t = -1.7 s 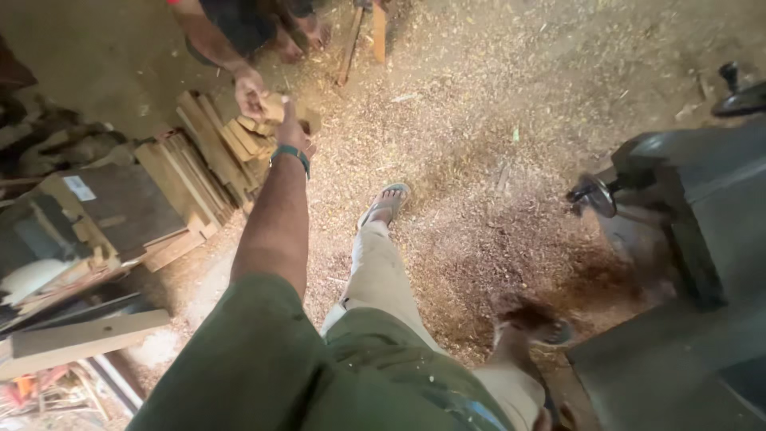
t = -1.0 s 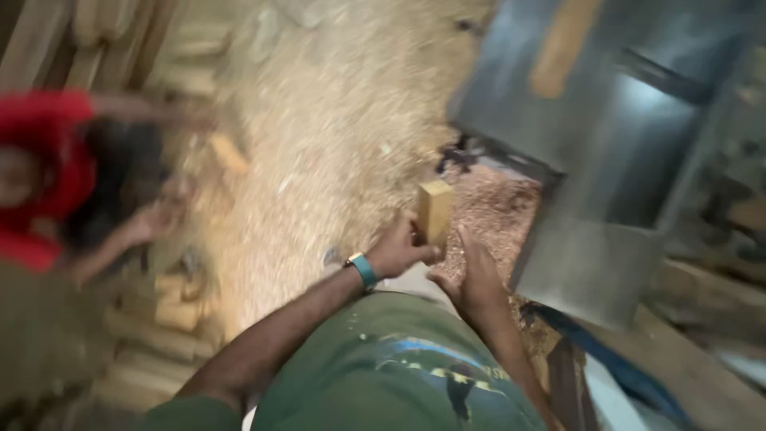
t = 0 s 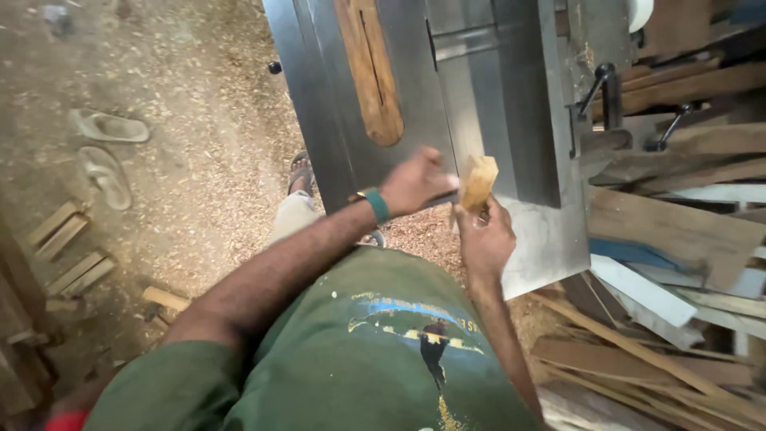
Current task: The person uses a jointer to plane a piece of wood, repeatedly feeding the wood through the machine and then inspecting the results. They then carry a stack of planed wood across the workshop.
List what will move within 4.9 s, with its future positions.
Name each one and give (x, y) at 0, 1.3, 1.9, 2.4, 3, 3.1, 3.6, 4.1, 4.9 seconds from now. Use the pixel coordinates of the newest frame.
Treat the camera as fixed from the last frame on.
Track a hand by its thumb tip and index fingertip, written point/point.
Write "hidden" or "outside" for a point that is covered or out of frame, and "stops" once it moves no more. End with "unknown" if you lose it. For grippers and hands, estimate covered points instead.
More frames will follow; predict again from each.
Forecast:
small wooden block: (476, 187) (479, 157) (474, 117) (470, 88) (467, 68) (466, 69) (467, 63) (464, 51) (461, 41)
left hand: (452, 181)/(438, 156) (309, 53)/(272, 22) stops
right hand: (459, 212)/(485, 195) (467, 173)/(489, 161) (463, 134)/(487, 117) (459, 106)/(481, 88) (456, 86)/(474, 70) (455, 86)/(474, 70) (457, 83)/(476, 65) (454, 73)/(473, 54) (454, 59)/(472, 41)

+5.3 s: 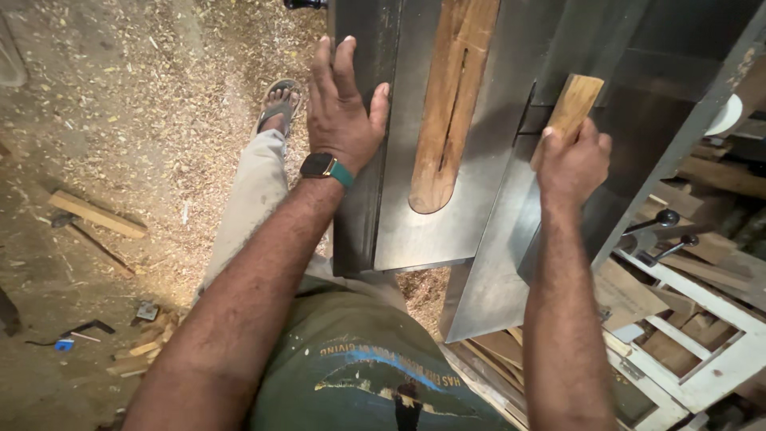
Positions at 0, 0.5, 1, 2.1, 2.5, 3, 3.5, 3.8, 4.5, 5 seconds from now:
small wooden block: (569, 115) (581, 86) (604, 47) (273, 274) (277, 378) outside outside outside outside outside
left hand: (381, 88)/(346, 40) (383, 89)/(346, 41) (382, 89)/(344, 40) (246, 271)/(255, 248) (265, 392)/(264, 355) outside outside outside outside outside
right hand: (547, 133)/(576, 124) (564, 108)/(590, 99) (587, 66)/(614, 52) (285, 276)/(265, 263) (271, 388)/(261, 378) outside outside outside outside outside

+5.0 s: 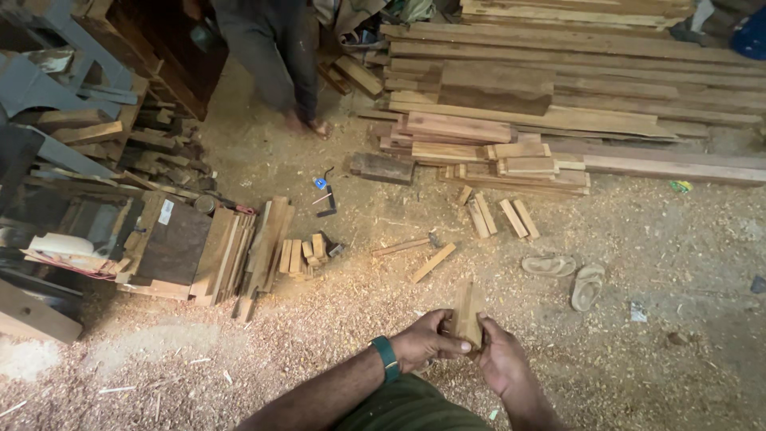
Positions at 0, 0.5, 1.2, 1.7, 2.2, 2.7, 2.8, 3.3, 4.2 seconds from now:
small wooden block: (468, 312) (488, 318) (496, 332) (521, 360) outside outside outside outside outside
left hand: (468, 347)/(465, 322) (482, 341)/(482, 322) (487, 359)/(491, 334) (517, 395)/(525, 357) outside/(537, 430) outside outside outside outside
right hand: (485, 316)/(468, 323) (501, 324)/(483, 323) (511, 339)/(494, 335) (540, 365)/(520, 355) outside outside outside outside outside

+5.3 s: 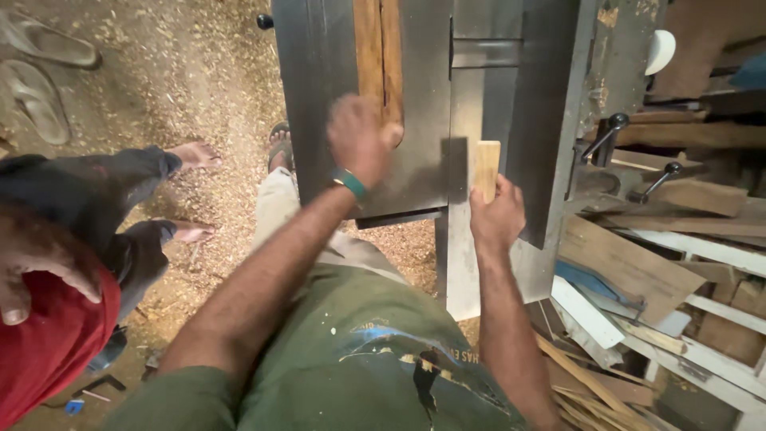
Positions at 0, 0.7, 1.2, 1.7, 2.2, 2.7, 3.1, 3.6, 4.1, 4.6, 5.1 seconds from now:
small wooden block: (485, 174) (487, 171) (485, 177) (484, 172) (486, 118) (487, 83) (488, 78) (491, 69) (493, 56) (494, 31) (498, 7)
left hand: (395, 131)/(371, 101) (328, 66)/(278, 34) (327, 61)/(279, 42) (323, 62)/(271, 31) (322, 57)/(269, 21) (323, 62)/(270, 27) (324, 64)/(271, 29) (327, 69)/(276, 36) stops
right hand: (474, 189)/(497, 176) (476, 186)/(499, 177) (478, 190)/(498, 180) (474, 184)/(496, 175) (474, 133)/(496, 123) (477, 97)/(496, 87) (477, 91)/(496, 80) (480, 83)/(499, 72) (483, 71)/(505, 62) (486, 43)/(504, 35) (494, 21)/(512, 8)

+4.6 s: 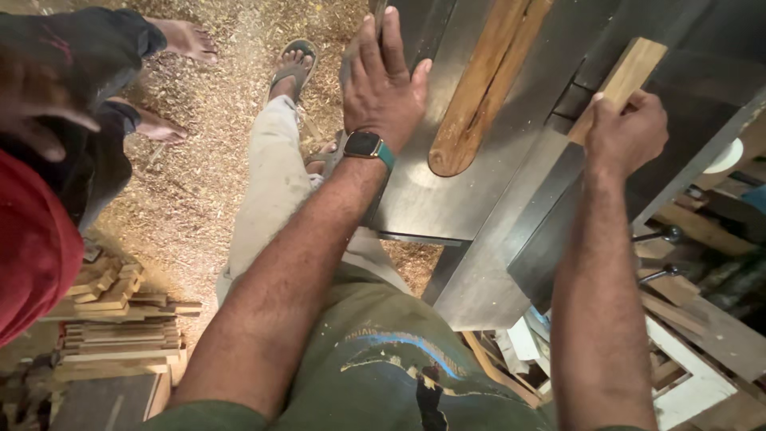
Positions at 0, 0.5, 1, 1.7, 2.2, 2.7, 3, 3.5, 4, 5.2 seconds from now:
small wooden block: (619, 89) (635, 61) outside (461, 246) (511, 270) (545, 220) (549, 218) (554, 213) (577, 183) (602, 140)
left hand: (426, 66)/(386, 10) (425, 66)/(384, 10) (425, 71)/(386, 14) (464, 253)/(474, 217) (511, 270)/(532, 243) (445, 75)/(411, 18) (446, 64)/(402, 2) (449, 65)/outside (446, 67)/(401, 4) (439, 70)/(397, 9)
right hand: (603, 98)/(626, 97) (622, 74)/(649, 69) outside (483, 248)/(453, 233) (503, 283)/(518, 263) (530, 230)/(551, 228) (534, 228)/(554, 227) (540, 222)/(561, 222) (564, 191)/(584, 189) (588, 151)/(608, 149)

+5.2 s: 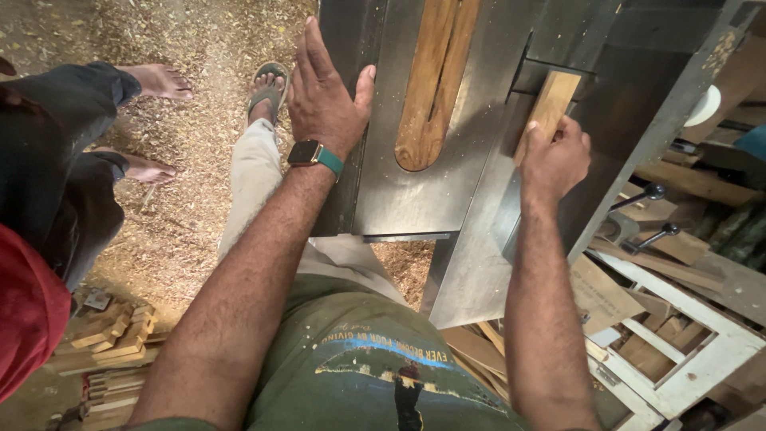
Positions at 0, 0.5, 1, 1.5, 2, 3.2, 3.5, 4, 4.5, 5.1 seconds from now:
small wooden block: (547, 114) (553, 100) (564, 78) (586, 40) outside (461, 263) (481, 297) (504, 261) (546, 211) (549, 220)
left hand: (367, 71)/(305, 20) (367, 71)/(304, 19) (369, 72)/(307, 20) (372, 73)/(309, 20) (373, 77)/(311, 23) (463, 271)/(473, 240) (488, 306)/(478, 266) (500, 269)/(498, 234) (419, 133)/(411, 99) outside
right hand: (536, 127)/(555, 122) (541, 112)/(565, 106) (551, 91)/(575, 86) (572, 58)/(596, 50) outside (480, 268)/(451, 247) (478, 315)/(474, 280) (485, 286)/(510, 268) (527, 224)/(549, 224) (535, 230)/(557, 230)

